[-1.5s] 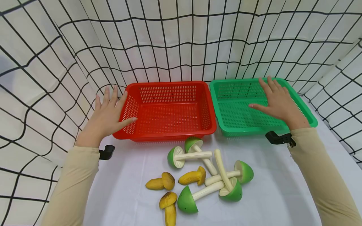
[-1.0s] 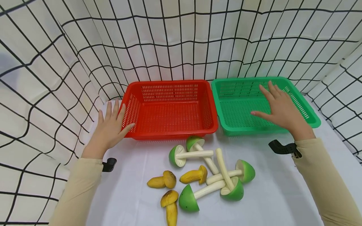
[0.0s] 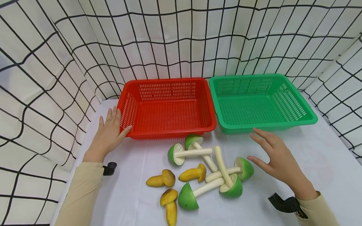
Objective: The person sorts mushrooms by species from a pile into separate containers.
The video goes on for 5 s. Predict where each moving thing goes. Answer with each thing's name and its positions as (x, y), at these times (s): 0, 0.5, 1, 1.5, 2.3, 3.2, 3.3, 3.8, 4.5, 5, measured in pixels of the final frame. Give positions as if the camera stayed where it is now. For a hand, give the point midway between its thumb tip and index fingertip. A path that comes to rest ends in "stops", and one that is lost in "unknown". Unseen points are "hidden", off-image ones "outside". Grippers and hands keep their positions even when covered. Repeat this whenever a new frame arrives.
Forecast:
green-capped toy mushroom with long white stem: (228, 180) (228, 180) (227, 180) (227, 180) (230, 168) (216, 151) (214, 149) (205, 138) (198, 127) (193, 123)
right hand: (242, 146) (230, 182) (228, 189) (229, 190) (230, 180) (218, 162) (216, 158) (207, 148) (200, 135) (193, 130)

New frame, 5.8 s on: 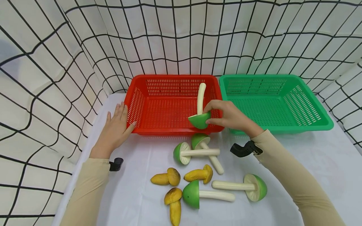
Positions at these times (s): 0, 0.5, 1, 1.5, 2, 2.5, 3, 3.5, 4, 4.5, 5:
right hand: (198, 119) (194, 117) (190, 118) (190, 119) (190, 115) (198, 116) (207, 127) (210, 144) (208, 149) stops

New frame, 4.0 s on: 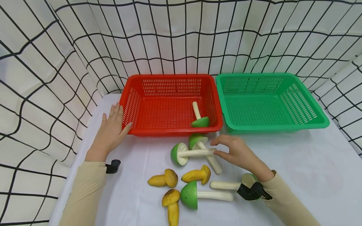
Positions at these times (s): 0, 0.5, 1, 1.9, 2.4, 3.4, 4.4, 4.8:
green-capped toy mushroom with long white stem: (188, 153) (188, 153) (188, 153) (188, 153) (188, 154) (189, 153) (190, 146) (191, 144)
right hand: (205, 149) (206, 151) (206, 151) (205, 153) (204, 153) (204, 151) (207, 144) (208, 142)

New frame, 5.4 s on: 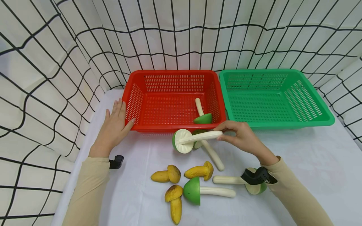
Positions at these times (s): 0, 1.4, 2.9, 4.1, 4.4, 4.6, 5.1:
green-capped toy mushroom with long white stem: (191, 139) (187, 130) (180, 120) (176, 113) stops
right hand: (209, 136) (206, 128) (200, 119) (194, 112) (193, 112) (192, 112) (189, 112)

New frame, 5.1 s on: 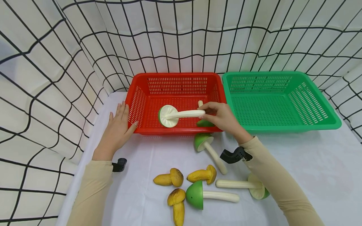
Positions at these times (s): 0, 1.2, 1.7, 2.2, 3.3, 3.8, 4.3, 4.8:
green-capped toy mushroom with long white stem: (177, 115) (181, 117) (180, 117) (181, 120) stops
right hand: (192, 114) (191, 113) (190, 114) (190, 113) (210, 127) (231, 144) (250, 158) (259, 171)

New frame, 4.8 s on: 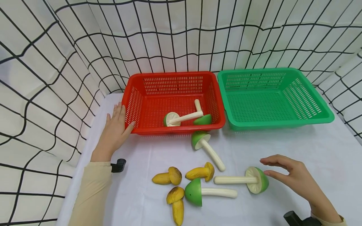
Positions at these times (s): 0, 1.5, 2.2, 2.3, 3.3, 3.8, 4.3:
green-capped toy mushroom with long white stem: (248, 180) (247, 176) (247, 174) (247, 174) (246, 167) (243, 164) (242, 157)
right hand: (255, 167) (249, 176) (248, 175) (249, 175) (249, 168) (247, 165) (246, 160)

